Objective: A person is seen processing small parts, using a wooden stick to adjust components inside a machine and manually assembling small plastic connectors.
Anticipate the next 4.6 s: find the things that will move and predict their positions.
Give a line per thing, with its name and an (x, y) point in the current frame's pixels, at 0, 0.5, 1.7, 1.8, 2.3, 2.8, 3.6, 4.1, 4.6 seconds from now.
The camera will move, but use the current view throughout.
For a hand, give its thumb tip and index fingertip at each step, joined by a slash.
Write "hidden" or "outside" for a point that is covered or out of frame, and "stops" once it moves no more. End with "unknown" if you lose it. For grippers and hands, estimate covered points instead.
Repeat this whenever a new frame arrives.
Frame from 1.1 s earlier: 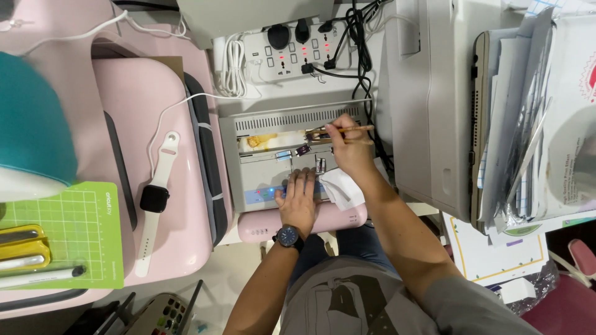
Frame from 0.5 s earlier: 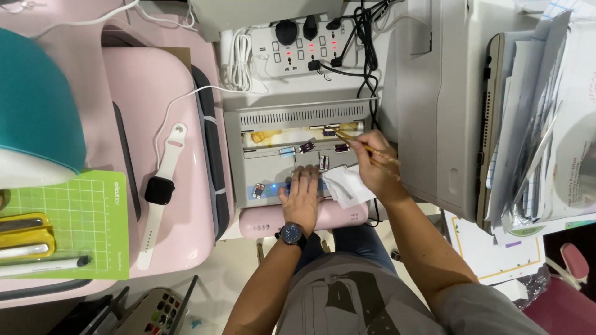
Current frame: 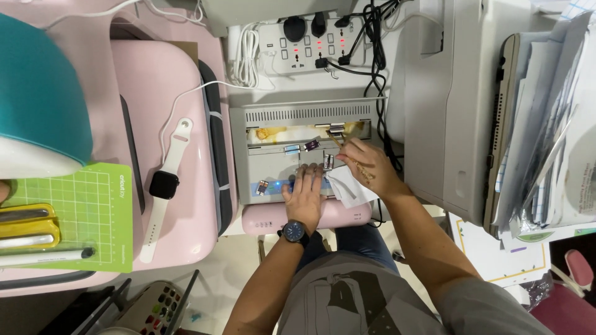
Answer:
wooden tongs: (354, 156) (360, 160) (349, 167) (344, 169) (334, 167) (334, 170) (328, 211) (347, 167) (353, 167)
small pink and white clip: (336, 130) (283, 166) stops
right hand: (336, 154)/(341, 154) (353, 161)/(350, 161) (344, 172)/(342, 168) (337, 173)/(338, 169) (326, 170)/(327, 167) (329, 174)/(328, 167) (313, 208)/(320, 203) (340, 176)/(337, 169) (343, 167)/(345, 160)

